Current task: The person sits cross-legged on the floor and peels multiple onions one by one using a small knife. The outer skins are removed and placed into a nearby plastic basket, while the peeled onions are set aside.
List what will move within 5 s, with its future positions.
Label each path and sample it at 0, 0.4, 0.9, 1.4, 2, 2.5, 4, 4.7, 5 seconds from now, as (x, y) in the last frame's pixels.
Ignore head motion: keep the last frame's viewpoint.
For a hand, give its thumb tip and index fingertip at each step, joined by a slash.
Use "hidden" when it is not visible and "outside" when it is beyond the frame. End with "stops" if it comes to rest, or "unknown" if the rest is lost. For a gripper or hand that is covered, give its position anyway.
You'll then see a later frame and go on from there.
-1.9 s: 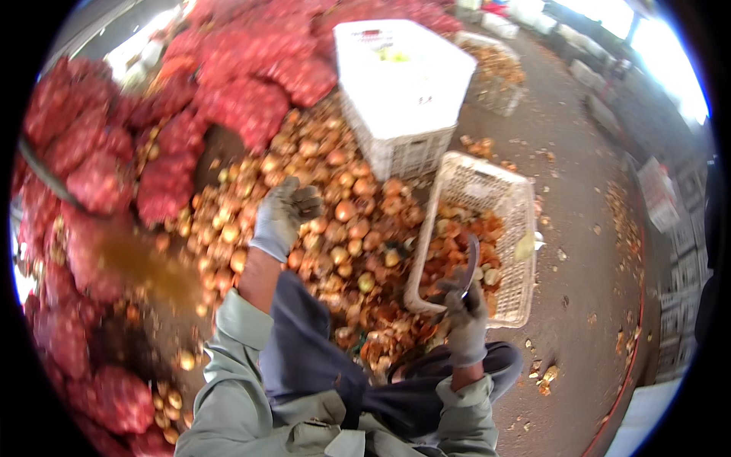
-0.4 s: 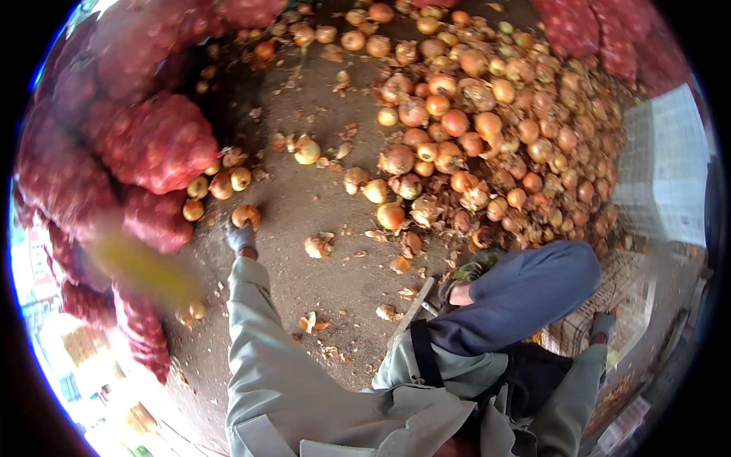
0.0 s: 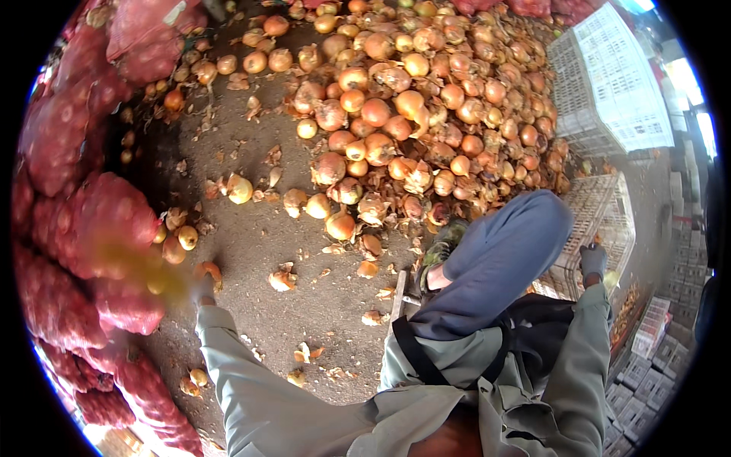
small curved knife: hidden (588, 237) (586, 244) (605, 178) (619, 244) (632, 257) (580, 287) (593, 277) (611, 289)
large yellow onion: (209, 275) (217, 279) (234, 275) (375, 189) (605, 234) (617, 239) (591, 285) (595, 265) (606, 269)
left hand: (208, 271)/(189, 265) (217, 267)/(195, 265) (233, 265)/(217, 266) (353, 224)/(351, 163) (606, 260)/(597, 191) (617, 246)/(610, 212) (595, 298)/(592, 260) (602, 260)/(597, 240) (617, 249)/(609, 247)
right hand: (581, 248)/(587, 253) (579, 239)/(583, 238) (576, 237)/(579, 234) (576, 193)/(577, 173) (606, 256)/(627, 233) (622, 272)/(622, 247) (584, 291)/(607, 271) (582, 291)/(588, 288) (606, 310)/(604, 307)

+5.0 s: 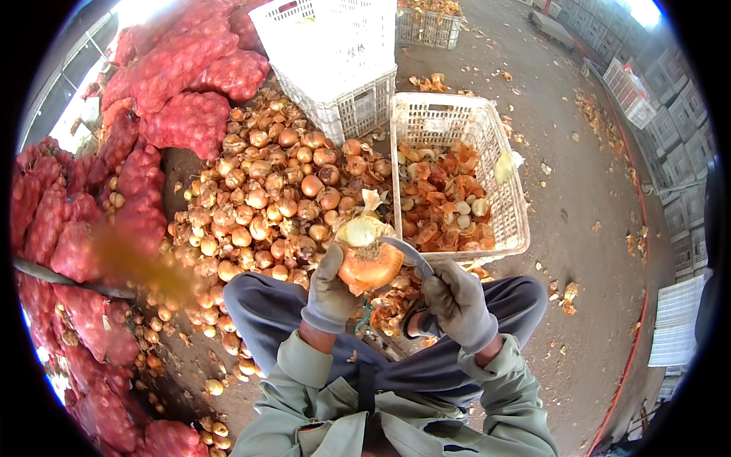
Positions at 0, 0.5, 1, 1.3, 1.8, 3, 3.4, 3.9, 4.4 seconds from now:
small curved knife: (410, 255) (407, 263) (391, 284) (390, 292) (390, 290) (370, 310) (364, 284) (385, 224) (404, 246)
large yellow onion: (368, 256) (365, 266) (353, 274) (350, 278) (351, 279) (355, 270) (355, 247) (343, 241) (341, 245)
left hand: (327, 247)/(361, 228) (333, 260)/(357, 235) (338, 268)/(347, 244) (345, 275)/(349, 247) (337, 280)/(345, 240) (318, 263)/(350, 246) (326, 258)/(324, 232) (352, 278)/(308, 213) (342, 248)/(325, 216)
right hand: (428, 279)/(427, 275) (428, 285)/(427, 286) (411, 315)/(417, 315) (407, 311)/(413, 313) (403, 303)/(410, 309) (376, 298)/(369, 317) (361, 293)/(354, 296) (387, 250)/(365, 248) (373, 287)/(378, 256)

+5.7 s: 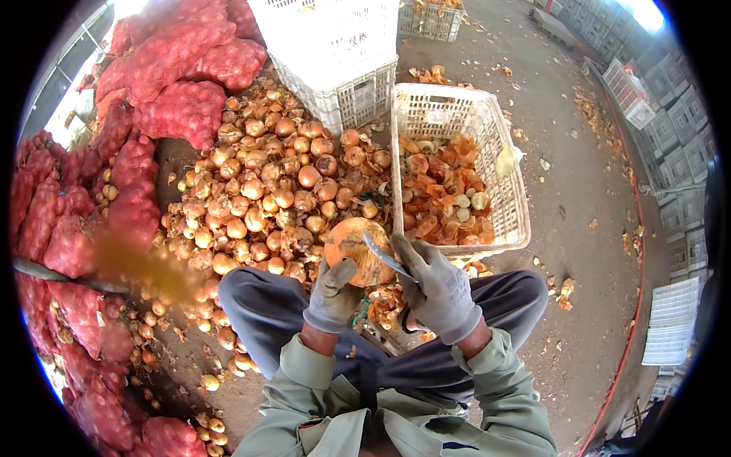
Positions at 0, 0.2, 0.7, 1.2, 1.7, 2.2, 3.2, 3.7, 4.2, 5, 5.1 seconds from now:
small curved knife: (387, 258) (382, 262) (375, 262) (376, 248) (461, 218) (444, 237) (416, 267) (388, 262) (391, 245) hidden hidden
large yellow onion: (361, 251) (368, 254) (376, 265) (386, 275) (392, 240) (374, 240) (352, 238) (348, 235) (347, 237) (320, 262) (315, 268)
left hand: (351, 264)/(356, 227) (367, 269)/(359, 227) (382, 292)/(366, 231) (381, 303)/(377, 242) (389, 280)/(369, 215) (354, 238)/(371, 220) (317, 231)/(344, 210) (314, 231)/(343, 213) (321, 234)/(341, 211) (290, 263)/(298, 242) (286, 277)/(296, 255)
right hand: (412, 281)/(401, 235) (416, 283)/(413, 229) (413, 275)/(417, 226) (426, 259)/(423, 212) (429, 259)/(421, 230) (408, 293)/(405, 278) (426, 276)/(425, 261) (410, 278)/(406, 245) (397, 261)/(402, 234) (320, 255)/(303, 220) (316, 263)/(302, 235)

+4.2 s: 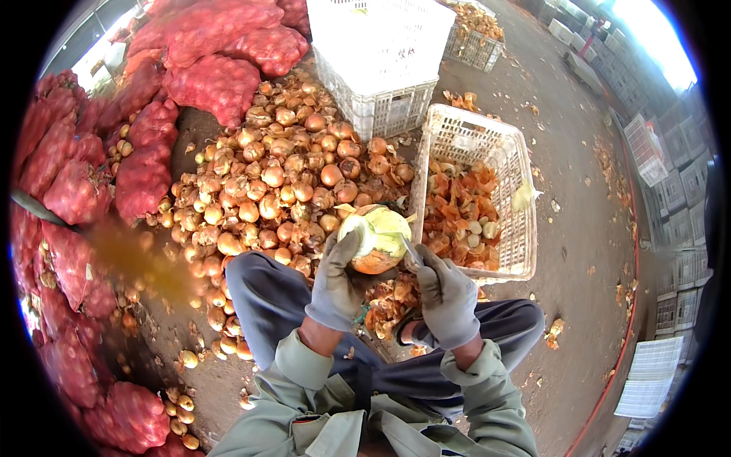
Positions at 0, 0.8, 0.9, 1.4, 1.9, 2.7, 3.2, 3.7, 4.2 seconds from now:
small curved knife: (412, 254) hidden hidden hidden hidden hidden (350, 351) (384, 250) (377, 296)
large yellow onion: (373, 239) (338, 260) (331, 265) (290, 315) (293, 318) (295, 334) (311, 340) (339, 311) (341, 289)
left hand: (351, 232)/(371, 213) (310, 255)/(317, 236) (302, 269)/(312, 248) (269, 322)/(282, 297) (258, 314)/(278, 298) (263, 324)/(269, 299) (290, 337)/(300, 303) (303, 300)/(334, 285) (302, 285)/(334, 266)
right hand: (417, 270)/(424, 245) (347, 252)/(335, 215) (340, 259)/(330, 229) (285, 284)/(277, 261) (285, 303)/(281, 272) (305, 337)/(299, 313) (366, 346)/(342, 330) (403, 275)/(406, 244) (394, 310)/(391, 289)

